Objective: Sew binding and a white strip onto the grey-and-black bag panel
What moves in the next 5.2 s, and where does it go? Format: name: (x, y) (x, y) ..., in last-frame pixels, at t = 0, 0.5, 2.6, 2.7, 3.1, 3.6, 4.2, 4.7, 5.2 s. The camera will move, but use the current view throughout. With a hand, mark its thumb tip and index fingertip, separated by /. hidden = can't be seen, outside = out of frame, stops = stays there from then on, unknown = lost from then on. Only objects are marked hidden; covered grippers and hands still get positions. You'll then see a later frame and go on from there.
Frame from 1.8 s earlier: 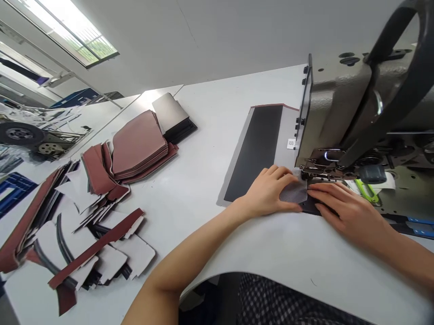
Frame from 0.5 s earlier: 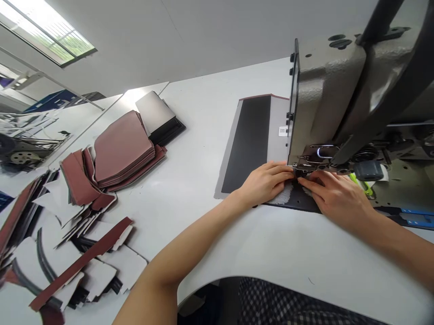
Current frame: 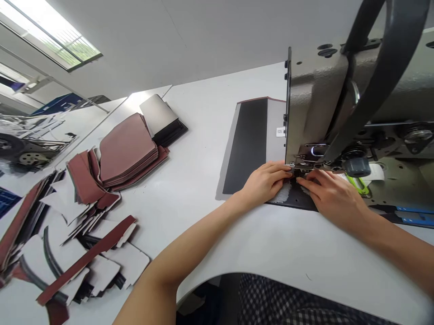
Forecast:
grey-and-black bag panel with maroon back: (256, 148) (244, 193) (253, 191) (251, 192) (247, 191) (246, 191) (244, 189) (241, 188) (239, 186)
left hand: (282, 178)/(292, 179) (297, 195)/(299, 183) (251, 207)/(254, 190) (225, 180)/(223, 169) (255, 207)/(260, 204) (308, 258)/(288, 227) (289, 242)/(293, 230) (292, 238)/(298, 222) (292, 240)/(299, 225)

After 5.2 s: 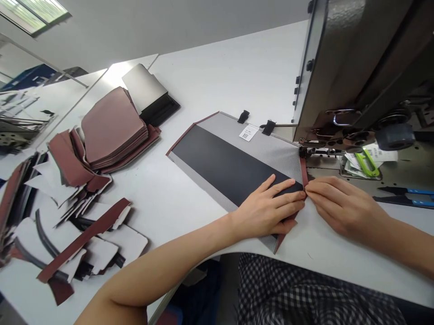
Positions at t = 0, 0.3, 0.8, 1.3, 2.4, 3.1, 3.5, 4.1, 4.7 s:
grey-and-black bag panel with maroon back: (239, 168) (242, 158) (238, 138) (235, 148) (229, 149) (230, 147) (232, 131) (231, 126) (248, 251)
left hand: (294, 222)/(302, 208) (290, 208)/(299, 197) (290, 178)/(299, 169) (299, 181)/(302, 168) (295, 169)/(303, 162) (277, 172)/(299, 180) (281, 152)/(297, 160) (276, 148)/(296, 152) (297, 179)/(298, 168)
right hand: (319, 202)/(303, 199) (319, 190)/(299, 181) (318, 172)/(302, 164) (324, 174)/(308, 170) (320, 182)/(303, 176) (323, 182)/(303, 183) (318, 176)/(301, 166) (319, 178)/(301, 171) (324, 181)/(307, 177)

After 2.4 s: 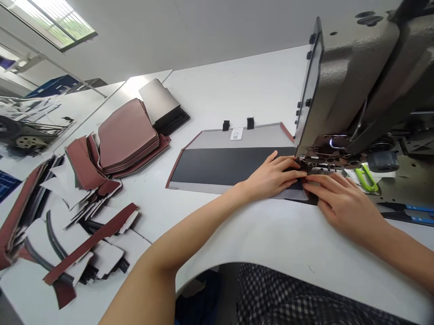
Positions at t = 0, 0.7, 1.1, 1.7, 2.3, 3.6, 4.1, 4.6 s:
grey-and-black bag panel with maroon back: (235, 161) (235, 159) (238, 144) (238, 140) (250, 262) (261, 251) (229, 258) (229, 258)
white strip with black edge: hidden hidden hidden hidden hidden hidden (44, 258) (5, 188)
left hand: (296, 181)/(305, 175) (280, 184)/(301, 192) (283, 165)/(299, 173) (279, 160)/(298, 165) (299, 191)/(300, 180) (255, 183)/(254, 166) (27, 250)/(15, 254) outside
right hand: (321, 195)/(304, 189) (323, 195)/(304, 195) (319, 189)/(303, 179) (320, 192)/(302, 184) (324, 194)/(308, 190) unknown

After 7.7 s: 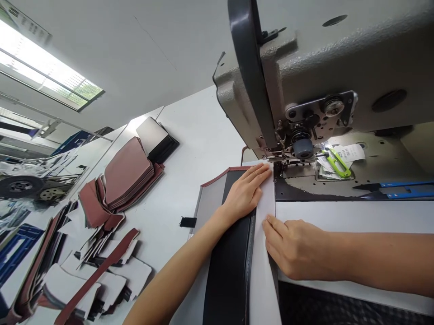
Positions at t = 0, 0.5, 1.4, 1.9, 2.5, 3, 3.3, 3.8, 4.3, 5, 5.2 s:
grey-and-black bag panel with maroon back: (222, 251) (226, 253) (227, 255) (232, 261) (233, 265) (234, 266) (232, 255) (233, 244) (231, 237) (232, 233) (232, 223)
white strip with black edge: (262, 248) (266, 251) (269, 247) (272, 254) (273, 257) (275, 261) (274, 254) (273, 247) (269, 247) (273, 243) (272, 232)
left hand: (257, 185)/(273, 172) (263, 183)/(272, 170) (271, 184)/(279, 170) (266, 183)/(278, 170) (266, 183)/(279, 173) (266, 184)/(279, 173) (266, 177)/(278, 169) (272, 186)/(281, 179) (274, 211)/(279, 194) (271, 231)/(281, 215) (271, 220)/(281, 204)
right hand: (275, 246)/(269, 237) (277, 238)/(273, 235) (289, 241)/(277, 238) (290, 240)/(277, 236) (292, 243)/(278, 237) (291, 244)/(279, 237) (289, 231)/(279, 226) (289, 217)/(280, 217) (299, 264)/(279, 261) (305, 275)/(284, 270) (300, 262)/(281, 254)

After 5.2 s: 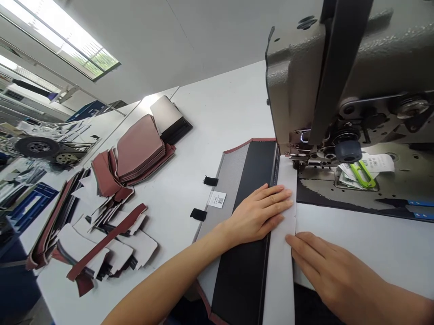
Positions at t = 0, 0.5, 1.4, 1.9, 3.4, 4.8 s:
grey-and-black bag panel with maroon back: (241, 215) (245, 197) (249, 172) (250, 163) (250, 160) (254, 136)
white strip with black edge: (281, 230) (284, 210) (282, 186) (286, 173) stops
left hand: (282, 218)/(293, 204) (284, 192)/(295, 183) (276, 182)/(290, 181) (281, 200)/(291, 190) (274, 218)/(290, 209) (278, 177)/(292, 181)
right hand: (309, 264)/(288, 253) (310, 240)/(292, 234) (301, 224)/(290, 216) (308, 252)/(288, 248) (308, 245)/(301, 248) (304, 194)/(298, 191)

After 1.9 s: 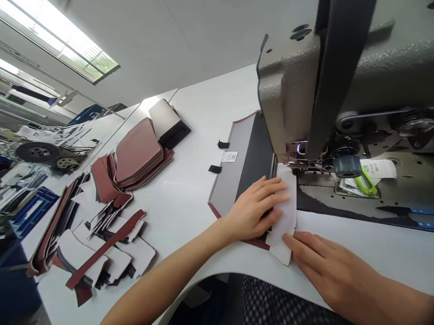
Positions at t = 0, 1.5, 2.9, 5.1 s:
grey-and-black bag panel with maroon back: (248, 170) (249, 166) (252, 141) (255, 119)
white strip with black edge: (285, 181) (285, 179) (284, 178) (282, 116)
left hand: (280, 208)/(290, 198) (274, 227)/(290, 217) (278, 183)/(291, 187) (280, 172)/(282, 165)
right hand: (309, 265)/(287, 259) (309, 256)/(301, 259) (304, 202)/(298, 198) unknown

